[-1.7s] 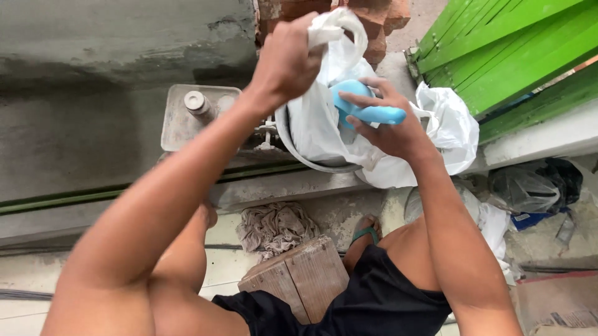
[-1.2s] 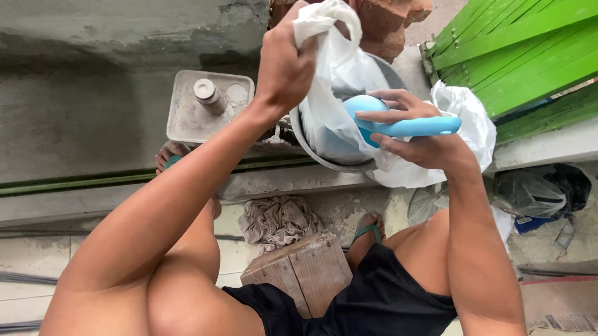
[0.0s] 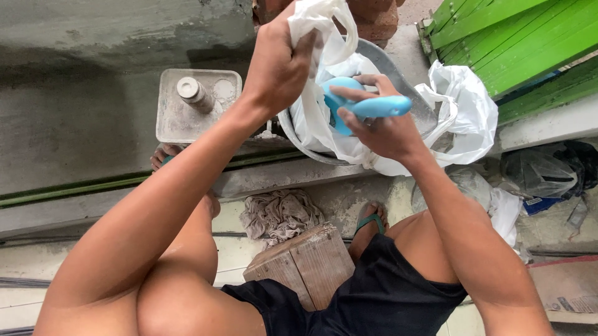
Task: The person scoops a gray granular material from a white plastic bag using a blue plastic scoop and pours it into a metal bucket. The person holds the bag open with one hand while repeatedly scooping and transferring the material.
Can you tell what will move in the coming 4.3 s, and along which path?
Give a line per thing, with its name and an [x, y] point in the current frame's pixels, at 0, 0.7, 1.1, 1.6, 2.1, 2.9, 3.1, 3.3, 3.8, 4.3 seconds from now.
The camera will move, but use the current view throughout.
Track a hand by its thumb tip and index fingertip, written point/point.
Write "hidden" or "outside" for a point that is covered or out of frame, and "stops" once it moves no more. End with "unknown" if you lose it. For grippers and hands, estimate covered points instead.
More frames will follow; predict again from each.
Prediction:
blue plastic scoop: [353, 105] [360, 105] [360, 107] [372, 102] [428, 97] [570, 148] [517, 143] [468, 134] [479, 116] [545, 101]
white plastic bag: [320, 98] [326, 112] [323, 112] [322, 101] [338, 110] [344, 90] stops
white plastic bag: [460, 114] [460, 114] [460, 114] [460, 114] [460, 114] [462, 142] [445, 136] [448, 132] [439, 133] [461, 114]
left hand: [317, 27]/[317, 37] [351, 38]/[354, 41] [351, 31]/[349, 39] [324, 15]/[327, 29] [359, 22]/[343, 7] [472, 153]/[452, 114] [448, 123]/[430, 121] [443, 111]/[430, 117] [435, 120]/[426, 119] [428, 168]/[398, 125]
right hand: [343, 113]/[336, 90] [359, 97]/[356, 80] [356, 100]/[354, 78] [386, 93]/[381, 73] [465, 99]/[451, 73] outside [542, 147]/[554, 131] [472, 139]/[485, 120] [467, 133]/[470, 111] outside

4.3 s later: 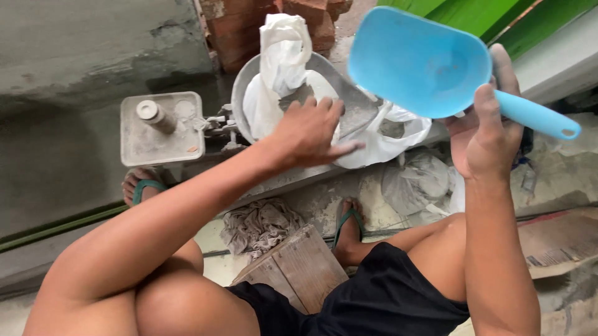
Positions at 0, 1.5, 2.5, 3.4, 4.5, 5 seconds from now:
blue plastic scoop: [439, 73] [318, 101] [305, 95] [306, 91] [307, 93] [328, 75]
white plastic bag: [282, 89] [283, 103] [273, 96] [274, 102] [274, 103] [273, 109]
left hand: [366, 144]/[338, 114] [321, 60]/[292, 12] [261, 9]/[277, 28] [274, 18]/[286, 32] [268, 21]/[270, 24] [273, 6]/outside
right hand: [485, 89]/[499, 50] [311, 119]/[307, 101] [296, 115]/[291, 108] [304, 86]/[298, 74] [311, 82]/[309, 75] [355, 66]/[348, 54]

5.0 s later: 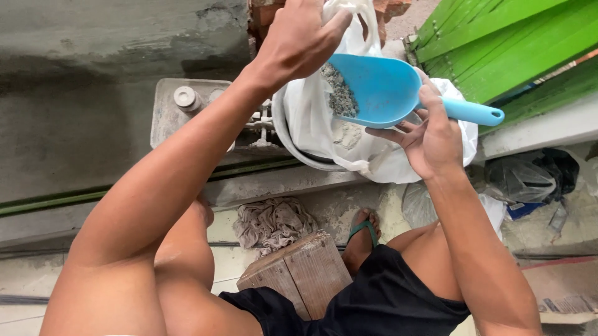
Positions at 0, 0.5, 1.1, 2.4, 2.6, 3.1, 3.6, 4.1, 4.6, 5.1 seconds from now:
blue plastic scoop: [388, 92] [498, 106] [514, 145] [524, 97] [546, 92] [446, 134] [367, 99] [350, 112] [349, 101] [349, 119]
white plastic bag: [316, 117] [335, 90] [335, 90] [335, 90] [335, 90] [335, 90] [335, 90] [335, 90] [335, 90] [327, 98]
white plastic bag: [448, 126] [448, 126] [436, 144] [448, 128] stops
left hand: [348, 13]/[342, 3] [475, 74]/[481, 59] [427, 132]/[417, 123] [421, 137]/[422, 119] [390, 148]/[387, 129] [328, 179]/[343, 156] [328, 170]/[340, 165] [336, 178]/[348, 174] [338, 176]/[352, 165] [332, 50]/[332, 27]
right hand: [424, 90]/[413, 72] [551, 118]/[519, 107] [553, 153]/[551, 139] [551, 100]/[569, 79] [596, 110]/outside [488, 162]/[478, 128] [362, 123]/[354, 96] [351, 125]/[346, 91] [346, 118]/[341, 87] [340, 137]/[329, 123]

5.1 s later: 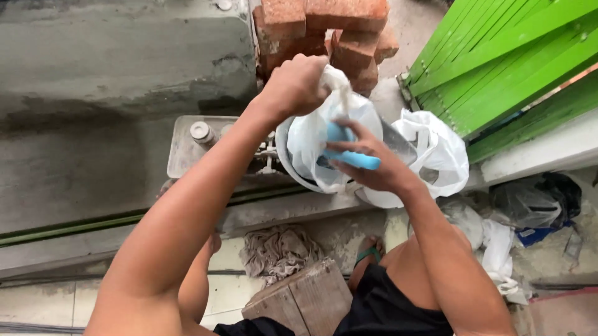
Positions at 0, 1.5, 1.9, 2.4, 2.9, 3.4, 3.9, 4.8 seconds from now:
blue plastic scoop: [341, 147] [343, 139] [351, 139] [373, 130] [492, 137] [505, 171] [435, 160] [397, 151]
white plastic bag: [322, 131] [320, 137] [320, 140] [316, 138] [329, 143] stops
white plastic bag: [435, 154] [435, 154] [435, 154] [435, 154] [435, 154] [431, 170] [423, 166] [429, 154]
left hand: [323, 90]/[322, 72] [318, 82]/[327, 82] [323, 82]/[332, 84] [324, 65]/[328, 69] [417, 83]/[428, 55] [421, 164]/[414, 150] [409, 151]/[406, 146] [343, 221]/[351, 192]
right hand: [334, 164]/[324, 152] [339, 135]/[332, 123] [358, 129]/[355, 119] [409, 122]/[396, 126] [548, 155]/[517, 148] [548, 180]/[547, 167] [429, 172]/[427, 153] [423, 165]/[415, 136]

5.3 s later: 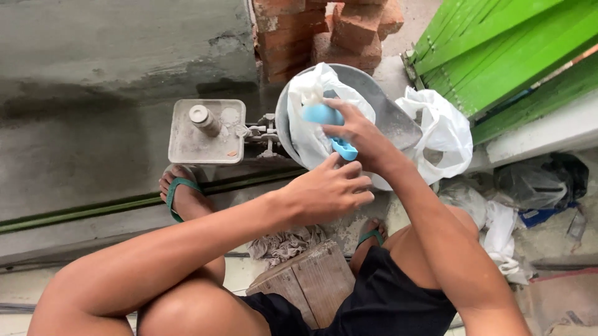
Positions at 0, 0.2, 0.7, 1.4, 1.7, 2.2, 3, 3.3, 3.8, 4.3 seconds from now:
blue plastic scoop: [327, 123] [334, 107] [344, 149] [342, 139] [356, 121] [360, 127] [370, 120] [363, 139] [358, 126] [363, 114]
white plastic bag: [318, 112] [320, 100] [322, 125] [323, 112] [327, 114] [329, 122] [330, 125] [329, 128] [325, 130] [319, 126]
left hand: [358, 198]/[362, 195] [358, 163]/[370, 141] [316, 85]/[319, 80] [322, 33]/[315, 44] [339, 42]/[343, 50] [338, 55]/[339, 54] [341, 50]/[341, 54] [340, 54]/[343, 57] [341, 66]/[336, 70] [326, 57]/[325, 63]
right hand: [325, 141]/[312, 126] [329, 140]/[318, 118] [349, 141]/[325, 121] [353, 147]/[356, 150] [340, 134]/[333, 125] [350, 131]/[348, 127] [361, 127]/[352, 107] [344, 136]/[340, 129] [352, 110]/[347, 102] [381, 97]/[374, 103]

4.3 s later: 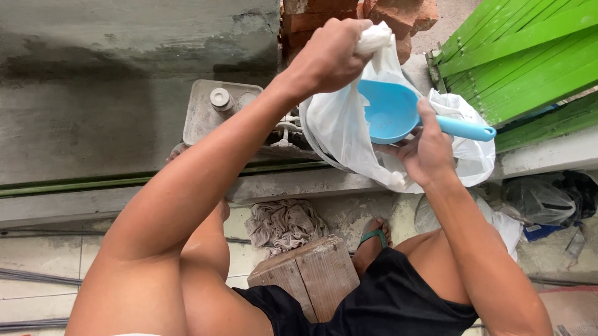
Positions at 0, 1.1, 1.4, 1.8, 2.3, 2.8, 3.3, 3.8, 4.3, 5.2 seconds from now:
blue plastic scoop: [397, 115] [566, 146] [563, 175] [475, 153] [510, 126] [515, 112] [407, 130] [381, 140] [381, 107] [374, 135]
white plastic bag: [346, 121] [368, 115] [368, 115] [368, 115] [368, 115] [368, 115] [353, 112] [357, 116] [351, 113] [359, 127]
left hand: [370, 51]/[367, 56] [503, 83]/[528, 62] [462, 140]/[501, 132] [426, 140]/[439, 134] [457, 131]/[487, 122] [383, 62]/[393, 35] [357, 51]/[354, 49] [381, 48]/[382, 42] [375, 48]/[368, 55] [382, 61]/[399, 49]
right hand: [422, 99]/[409, 105] outside/[586, 144] outside/[587, 173] [491, 150]/[500, 136] [519, 126]/[532, 110] [590, 132]/[585, 92] [393, 148]/[393, 116] [381, 139]/[356, 121] [372, 132]/[366, 124] [361, 150]/[350, 144]

